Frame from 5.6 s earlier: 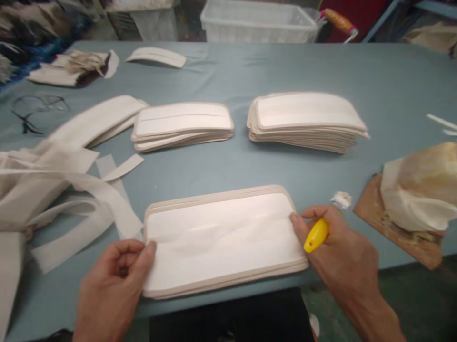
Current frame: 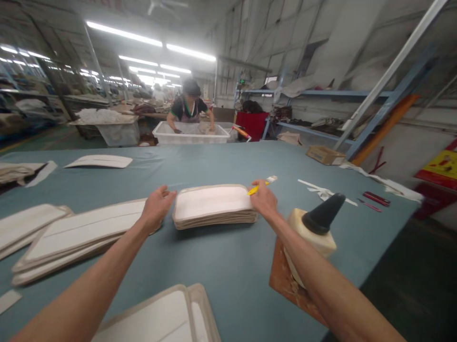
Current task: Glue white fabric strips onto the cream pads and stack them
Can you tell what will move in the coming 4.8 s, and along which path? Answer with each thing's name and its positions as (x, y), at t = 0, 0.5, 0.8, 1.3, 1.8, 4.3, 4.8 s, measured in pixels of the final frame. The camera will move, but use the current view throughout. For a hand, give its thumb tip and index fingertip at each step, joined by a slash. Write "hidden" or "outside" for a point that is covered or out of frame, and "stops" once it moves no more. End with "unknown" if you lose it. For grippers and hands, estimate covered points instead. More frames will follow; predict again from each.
yellow-handled glue brush: (261, 186) (261, 187) (214, 176) (194, 188) (196, 187) hidden (258, 201)
left hand: (179, 189)/(174, 190) (190, 252)/(182, 258) (200, 252)/(196, 252) (200, 229)/(190, 238) (201, 231)/(194, 238) (191, 197)/(189, 202) (194, 194)/(193, 200)
right hand: (249, 188)/(254, 186) (247, 191)/(251, 187) (205, 184)/(209, 182) (182, 191)/(195, 190) (183, 190)/(196, 188) unknown

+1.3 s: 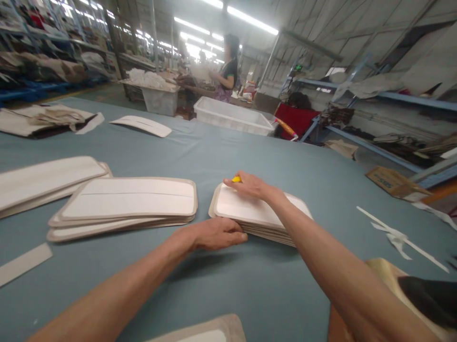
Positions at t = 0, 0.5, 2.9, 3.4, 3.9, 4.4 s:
yellow-handled glue brush: (236, 180) (240, 179) hidden (312, 220) (359, 234) outside
cream pad with white panel: (256, 207) (256, 207) (263, 199) (263, 197) (273, 211) (273, 211)
thick stack of cream pads: (258, 219) (258, 219) (258, 209) (260, 209) (271, 222) (271, 222)
white fabric strip: (256, 206) (256, 206) (263, 199) (263, 197) (273, 209) (273, 209)
left hand: (248, 242)/(231, 247) (251, 246)/(236, 247) (233, 191)/(227, 195) (238, 188)/(232, 193) (210, 185)/(206, 188) outside/(34, 335)

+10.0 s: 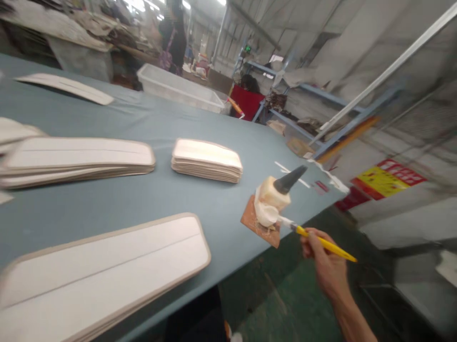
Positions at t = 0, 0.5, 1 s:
yellow-handled glue brush: (314, 238) (169, 257) (57, 297)
right hand: (303, 233)/(299, 233) (162, 242)/(166, 256) (23, 288)/(54, 305)

